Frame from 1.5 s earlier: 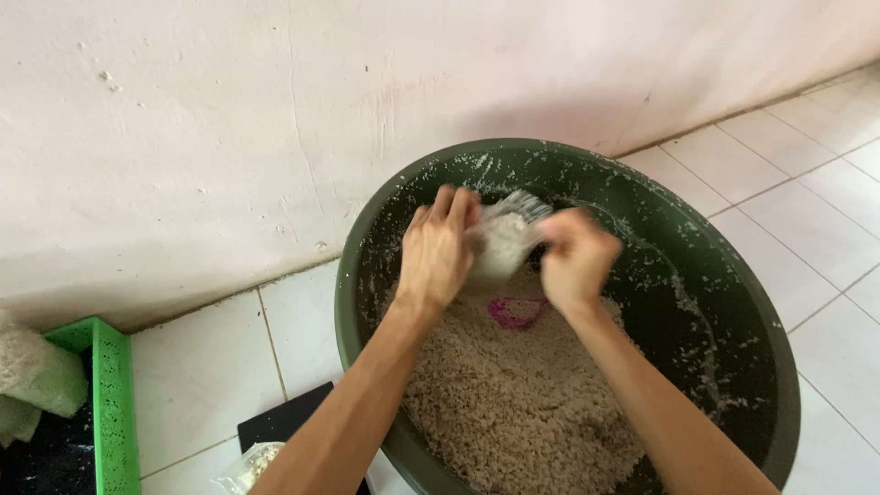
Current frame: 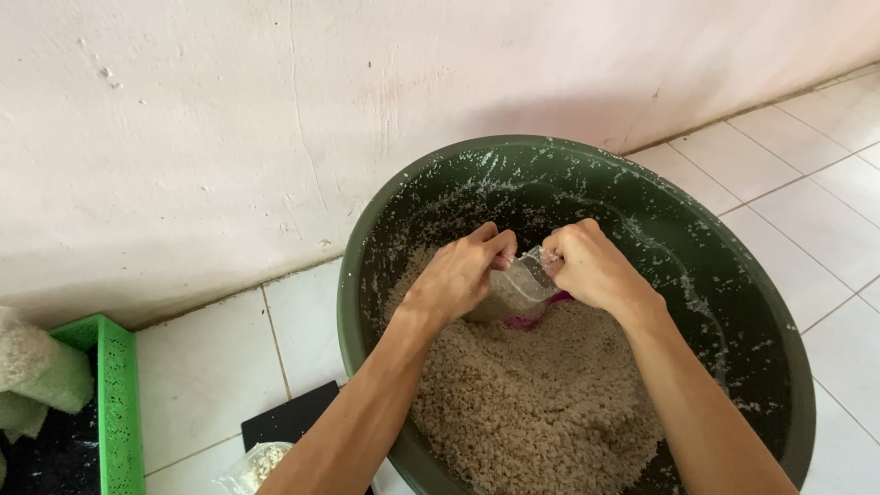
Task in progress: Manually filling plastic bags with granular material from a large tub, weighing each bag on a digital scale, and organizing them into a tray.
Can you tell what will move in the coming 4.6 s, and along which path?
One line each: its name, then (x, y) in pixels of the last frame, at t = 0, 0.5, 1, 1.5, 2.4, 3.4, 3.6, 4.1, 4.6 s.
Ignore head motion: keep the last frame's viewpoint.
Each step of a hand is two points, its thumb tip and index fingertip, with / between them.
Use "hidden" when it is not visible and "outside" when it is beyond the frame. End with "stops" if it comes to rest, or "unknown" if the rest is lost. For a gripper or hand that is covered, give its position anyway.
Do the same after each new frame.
left hand: (484, 262)/(499, 266) (481, 255)/(496, 263) (480, 247)/(488, 253) stops
right hand: (560, 269)/(569, 276) (537, 255)/(547, 272) (574, 239)/(569, 246) (547, 243)/(535, 243) (508, 266)/(507, 216) (518, 290)/(499, 242) (516, 287)/(501, 244) (517, 293)/(501, 238) (522, 273)/(509, 236)

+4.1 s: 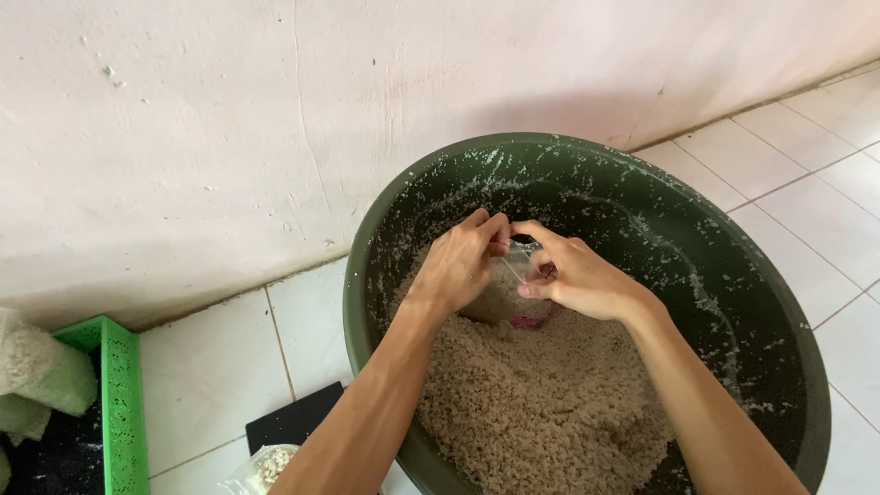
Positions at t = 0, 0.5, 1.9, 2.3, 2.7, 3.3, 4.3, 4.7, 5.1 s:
right hand: (525, 293)/(508, 237) (530, 272)/(516, 235) (550, 267)/(560, 278) (548, 271)/(548, 278) (534, 277)/(525, 271) (532, 258)/(546, 278) (589, 251)/(579, 256) (592, 255)/(569, 253) (567, 274)/(552, 276)

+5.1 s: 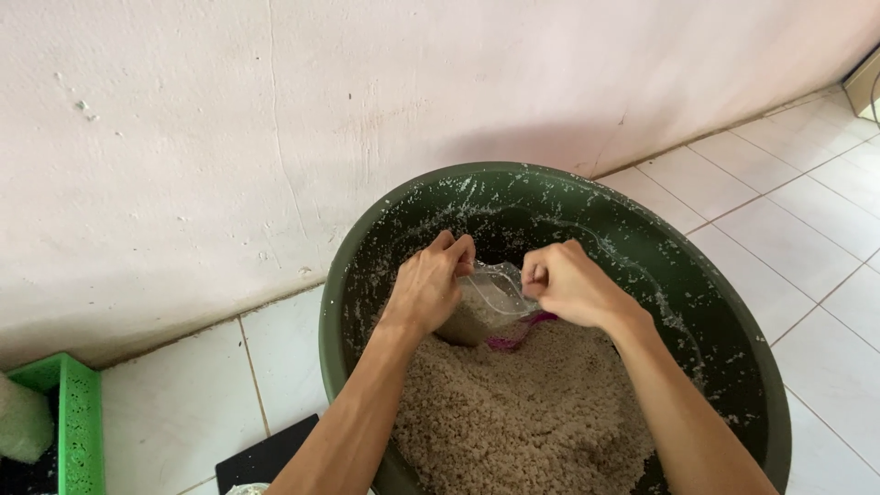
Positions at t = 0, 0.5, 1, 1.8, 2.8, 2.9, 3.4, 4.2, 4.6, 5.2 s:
clear zip bag of grains: (485, 302) (485, 293) (479, 285) (498, 263) (518, 225) (521, 222) (538, 222) (575, 211) (584, 218) (570, 210)
left hand: (454, 266)/(465, 271) (452, 263)/(458, 264) (443, 259)/(453, 258) (453, 234)/(462, 231) (511, 280)/(493, 225) (508, 275)/(482, 203) (475, 233)/(485, 215) (454, 254)/(467, 212) (462, 261)/(480, 217) (474, 283)/(461, 281)
right hand: (539, 295)/(525, 297) (563, 282)/(542, 265) (530, 273)/(533, 284) (535, 223)/(541, 242) (535, 266)/(544, 183) (523, 299)/(516, 225) (487, 299)/(502, 225) (495, 221)/(552, 194) (518, 225)/(564, 211) (516, 226)/(562, 209)

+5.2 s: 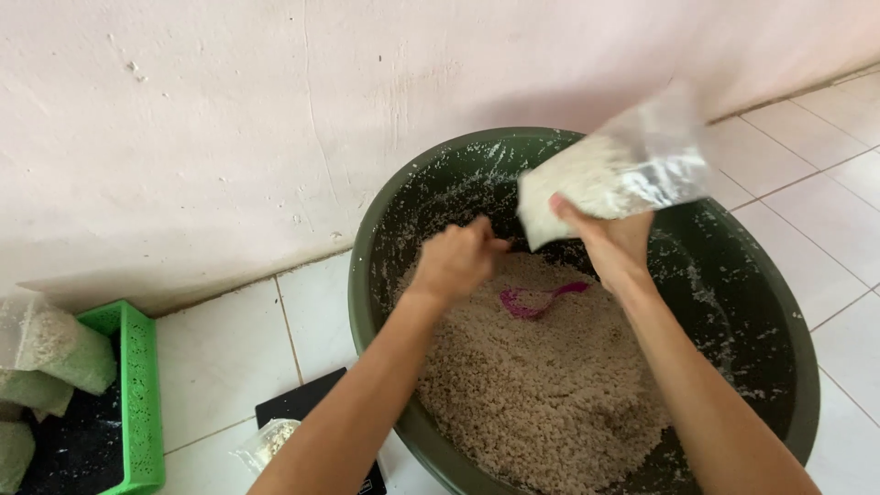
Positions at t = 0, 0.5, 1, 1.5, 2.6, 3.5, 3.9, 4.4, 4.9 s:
clear zip bag of grains: (608, 176) (447, 287) (444, 294) (422, 294) (402, 305) stops
left hand: (503, 252)/(490, 250) (386, 280)/(413, 253) (385, 270)/(411, 235) (360, 286)/(393, 247) (593, 165)/(545, 158) (607, 144)/(563, 115) (603, 155)/(555, 135) (552, 197)/(491, 117) (198, 404)/(193, 365)
right hand: (549, 193)/(599, 177) (453, 349)/(442, 253) (510, 327)/(481, 260) (453, 350)/(433, 279) (630, 195)/(613, 152) (613, 189)/(572, 184) (670, 171)/(588, 133) (589, 219)/(552, 176) (271, 460)/(270, 408)

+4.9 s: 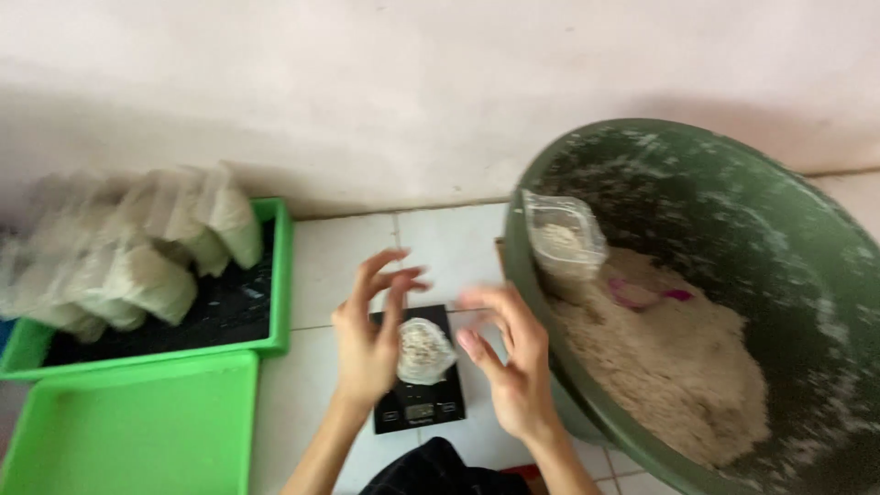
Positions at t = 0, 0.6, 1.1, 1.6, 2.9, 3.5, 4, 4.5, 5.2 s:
pink plastic spoon: (641, 294) (641, 294) (641, 294) (641, 294) (641, 294) (632, 306) (679, 309) (682, 337) (707, 338)
left hand: (404, 282)/(403, 252) (375, 360)/(380, 347) (379, 365)/(380, 360) (386, 373)/(379, 349) (389, 385)/(398, 375) (405, 392)/(398, 379) (406, 387)/(410, 379) (407, 388)/(410, 379) (413, 394)/(416, 386)
right hand: (457, 339)/(457, 302) (451, 359)/(446, 351) (450, 359)/(444, 356) (445, 361)/(450, 344) (681, 292)/(677, 291) (656, 325)/(665, 313) (730, 337)/(740, 336) (731, 353)/(726, 366) (758, 363)/(753, 393)

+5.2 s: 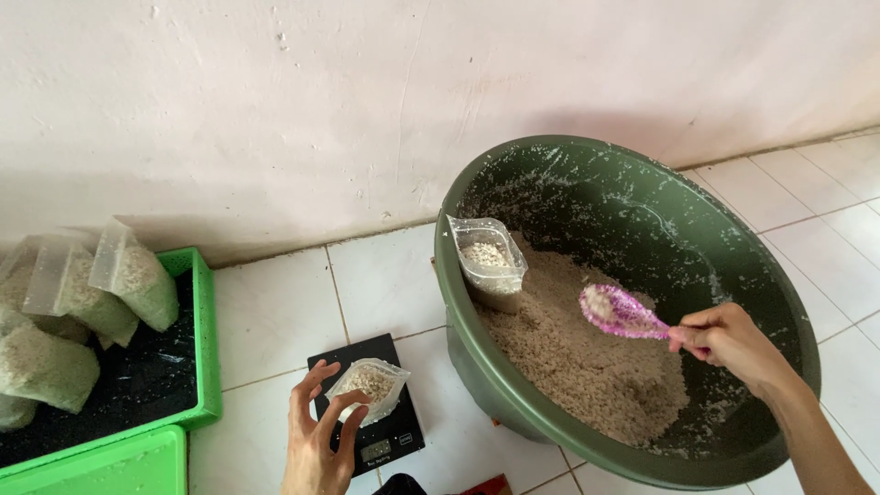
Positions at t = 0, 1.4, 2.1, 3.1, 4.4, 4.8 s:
pink plastic spoon: (623, 315) (372, 355) (369, 359) (602, 327) (589, 341) (452, 348)
right hand: (671, 328)/(670, 355) (452, 347)/(434, 328) (457, 356)/(437, 339) (667, 362)/(663, 341) (642, 368)/(645, 384) (529, 354)/(524, 367)

